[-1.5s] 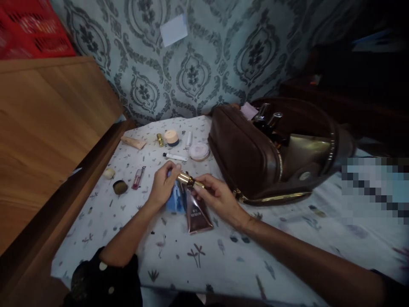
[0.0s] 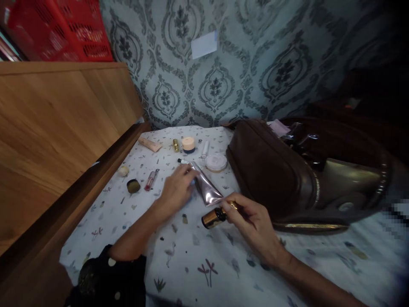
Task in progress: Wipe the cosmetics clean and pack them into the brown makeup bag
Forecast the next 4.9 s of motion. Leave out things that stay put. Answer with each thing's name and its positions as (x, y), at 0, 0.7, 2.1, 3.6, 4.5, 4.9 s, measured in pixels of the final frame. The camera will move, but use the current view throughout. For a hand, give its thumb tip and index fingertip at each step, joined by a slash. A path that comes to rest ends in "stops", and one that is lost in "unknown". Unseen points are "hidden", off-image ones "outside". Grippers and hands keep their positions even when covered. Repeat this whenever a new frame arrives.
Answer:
dark serum bottle with gold cap: (219, 214) (211, 205) hidden (210, 212) stops
blue cleaning cloth: (183, 188) (175, 181) (245, 213) (210, 186) (216, 199) (206, 192)
slim white tube with black cap: (183, 162) (184, 165) (240, 184) (217, 199) (210, 187) (211, 186)
left hand: (189, 181)/(200, 171) (181, 166)/(183, 163) (234, 217)/(228, 178) (197, 183)/(204, 169) (212, 186)/(205, 184) (200, 176)/(194, 177)
right hand: (221, 201)/(223, 215) (217, 207)/(210, 202) (223, 199)/(226, 193) (209, 212)/(208, 208) (217, 201)/(218, 207) (222, 198)/(225, 193)

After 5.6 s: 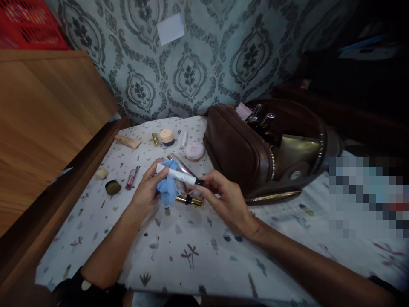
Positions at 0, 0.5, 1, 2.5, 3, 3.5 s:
blue cleaning cloth: (167, 185) (167, 188) (169, 185) (268, 203) (264, 212) (260, 220)
slim white tube with black cap: (179, 176) (175, 179) (174, 174) (337, 173) (324, 150) (312, 126)
left hand: (170, 167)/(168, 168) (170, 170)/(166, 167) (172, 166)/(166, 161) (236, 196)/(287, 160) (273, 226)/(289, 190) (271, 226)/(288, 190)
right hand: (196, 186)/(199, 187) (200, 181)/(205, 200) (208, 173)/(207, 192) (408, 171)/outside unknown

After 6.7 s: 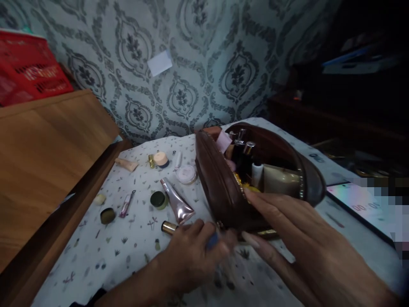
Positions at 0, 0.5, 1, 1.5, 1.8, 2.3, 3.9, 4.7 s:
blue cleaning cloth: (212, 240) (154, 193) (150, 179) (145, 181) (145, 185) (134, 194) (138, 230) (154, 239)
peach jar with navy lid: (161, 160) (161, 160) (161, 161) (154, 169) (156, 177) (145, 183) (149, 227) (156, 226)
left hand: (218, 243)/(231, 231) (150, 181)/(155, 167) (157, 170)/(164, 157) (149, 167)/(152, 160) (154, 169)/(155, 167) (150, 185)/(150, 179) (153, 227)/(152, 211) (166, 230)/(162, 214)
right hand: (251, 231)/(238, 192) (208, 236)/(194, 219) (171, 222)/(159, 212) (171, 220)/(165, 214) (170, 225)/(161, 215) (167, 230)/(160, 217) (155, 247)/(160, 224) (156, 262)/(152, 235)

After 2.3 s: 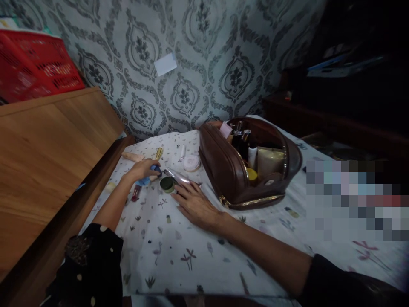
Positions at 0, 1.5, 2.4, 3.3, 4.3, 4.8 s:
blue cleaning cloth: (145, 180) (154, 206) (172, 207) (163, 212) (155, 211) (154, 215)
peach jar with navy lid: (154, 172) (163, 205) (171, 202) (171, 208) (168, 206) (167, 206)
left hand: (160, 172)/(159, 167) (167, 204)/(164, 193) (182, 200)/(176, 190) (171, 201)/(171, 192) (164, 204)/(164, 190) (163, 210)/(165, 190)
right hand: (178, 206)/(171, 197) (172, 216)/(173, 200) (173, 227)/(168, 207) (168, 227)/(169, 189) (173, 220)/(174, 184) (169, 221)/(171, 182)

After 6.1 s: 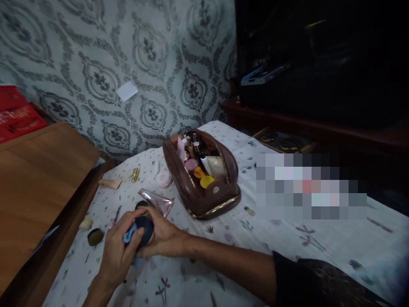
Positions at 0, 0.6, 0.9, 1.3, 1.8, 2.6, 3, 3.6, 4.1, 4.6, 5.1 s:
blue cleaning cloth: (131, 236) (143, 236) (125, 243) (119, 238) (122, 250) (141, 220) (173, 222) (168, 232) (166, 245) (175, 219) (176, 199)
peach jar with navy lid: (144, 229) (146, 223) (135, 228) (136, 234) (135, 243) (154, 204) (177, 194) (176, 209) (183, 223) (220, 218) (209, 150)
left hand: (142, 225)/(146, 214) (143, 221)/(145, 204) (122, 213)/(141, 208) (105, 215)/(129, 215) (111, 219)/(129, 233) (148, 170)/(153, 178) (164, 188)/(171, 175) (163, 209)/(168, 193) (169, 196)/(181, 205) (183, 197)/(193, 184) (173, 190)/(188, 178)
right hand: (130, 269)/(133, 215) (141, 207)/(136, 212) (134, 216)/(129, 215) (126, 254)/(135, 221) (125, 272)/(130, 230) (153, 228)/(156, 183) (175, 215)/(186, 176) (175, 233)/(179, 187) (185, 239)/(182, 205) (227, 221)/(218, 198) (208, 164)/(210, 134)

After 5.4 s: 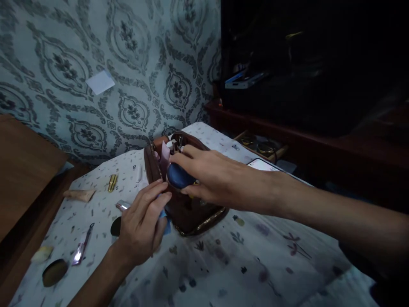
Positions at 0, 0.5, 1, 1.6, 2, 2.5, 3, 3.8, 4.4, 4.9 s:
blue cleaning cloth: (165, 221) (165, 220) (166, 222) (166, 206) (150, 199) (146, 172) (146, 173) (150, 171) stops
peach jar with navy lid: (180, 176) hidden hidden hidden (180, 184) (171, 141) (159, 135) (160, 139) (161, 143) (168, 152)
left hand: (159, 209)/(174, 195) (160, 209)/(171, 198) (160, 208)/(171, 199) (163, 208)/(174, 198) (155, 171)/(169, 166) (152, 150)/(164, 150) (150, 151)/(157, 153) (153, 151)/(159, 155) (155, 150)/(163, 148) (154, 149)/(166, 142)
right hand: (183, 187)/(173, 172) (180, 192)/(174, 193) (174, 193)/(171, 192) (187, 212)/(180, 197) (179, 202)/(174, 183) (172, 146)/(169, 129) (156, 141)/(162, 134) unknown

